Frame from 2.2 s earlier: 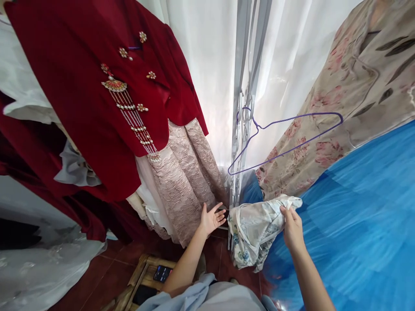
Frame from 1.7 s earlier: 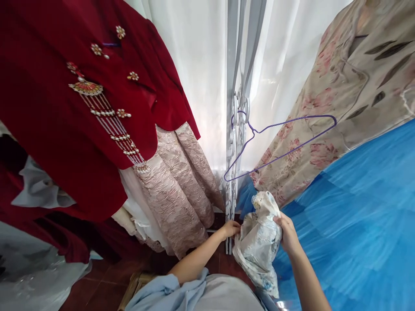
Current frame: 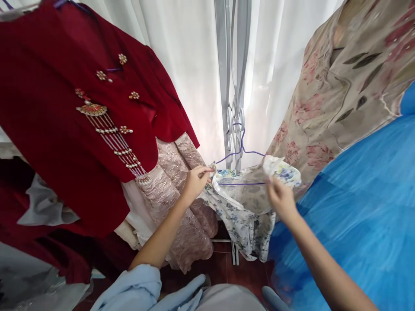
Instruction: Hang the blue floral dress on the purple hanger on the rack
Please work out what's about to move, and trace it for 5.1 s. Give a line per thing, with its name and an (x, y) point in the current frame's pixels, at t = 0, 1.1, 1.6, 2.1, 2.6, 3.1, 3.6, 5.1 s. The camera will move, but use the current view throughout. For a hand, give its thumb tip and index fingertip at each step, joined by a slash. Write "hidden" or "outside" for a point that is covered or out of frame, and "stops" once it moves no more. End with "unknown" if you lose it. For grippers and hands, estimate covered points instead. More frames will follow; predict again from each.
blue floral dress: (250, 212) (240, 196) (239, 198) (238, 199) (243, 203) (243, 212) (236, 213) (224, 212)
left hand: (208, 173)/(213, 173) (218, 235)/(219, 226) (219, 238)/(219, 230) (220, 231)/(220, 223) (237, 247)/(238, 249) (252, 273)/(251, 276) (224, 182)/(230, 176) unknown
right hand: (266, 182)/(264, 186) (225, 208)/(226, 211) (226, 209)/(228, 210) (222, 222)/(224, 232) (236, 225)/(238, 232) (249, 151)/(248, 155) (235, 171)/(236, 175) (233, 238)/(237, 247)

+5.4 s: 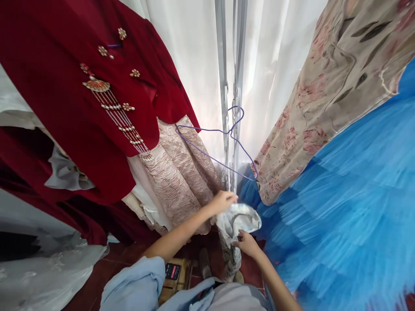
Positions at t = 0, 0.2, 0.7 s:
blue floral dress: (232, 229) (226, 248) (250, 217)
left hand: (238, 200)/(235, 205) (258, 221)/(254, 225) (224, 225)/(228, 223)
right hand: (233, 242)/(232, 235) (229, 232)/(227, 230) (274, 184)/(278, 184)

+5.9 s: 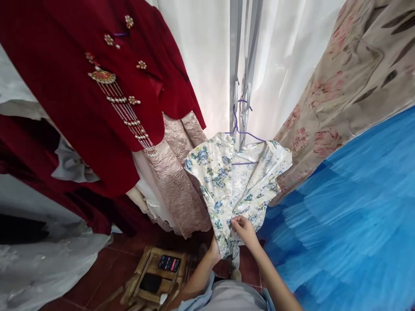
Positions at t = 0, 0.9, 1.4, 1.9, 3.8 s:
blue floral dress: (235, 190) (231, 185) (233, 184) (222, 189) (234, 236)
left hand: (220, 227)/(232, 225) (223, 228)/(223, 225) (231, 228)/(230, 224) (207, 192)/(204, 183) (224, 228)/(226, 227)
right hand: (231, 219)/(233, 223) (224, 216)/(229, 223) (233, 155)/(240, 165) (228, 144)/(232, 149) (252, 215)/(255, 216)

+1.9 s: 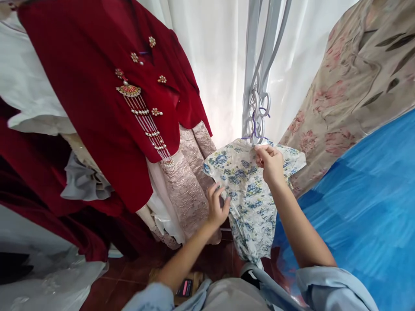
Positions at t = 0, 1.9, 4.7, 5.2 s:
blue floral dress: (250, 192) (266, 240) hidden (242, 189)
purple wire hanger: (255, 138) (255, 138) hidden (272, 142)
left hand: (230, 197)/(226, 188) (254, 233)/(252, 232) unknown
right hand: (255, 146)/(257, 152) (281, 216)/(284, 216) (305, 226)/(299, 231) (270, 226)/(265, 221)

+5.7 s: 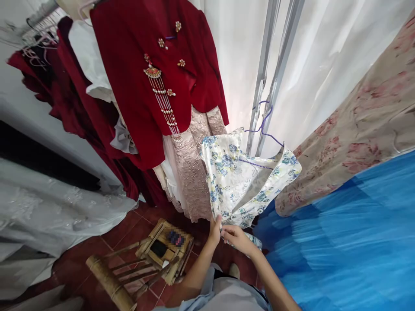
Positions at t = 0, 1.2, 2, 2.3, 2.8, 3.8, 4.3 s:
blue floral dress: (241, 183) (234, 187) (240, 191) (245, 186) (251, 182) (233, 199) (244, 233)
right hand: (224, 227)/(226, 236) (245, 146)/(247, 152) (252, 145)/(252, 152) (248, 161)/(248, 170) (254, 149)/(257, 158) (225, 197)/(230, 186) (259, 212)/(256, 211)

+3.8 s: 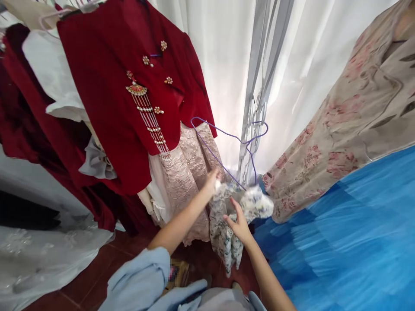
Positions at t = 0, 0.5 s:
blue floral dress: (235, 216) (253, 254)
right hand: (226, 216)/(229, 202) (266, 229)/(263, 227)

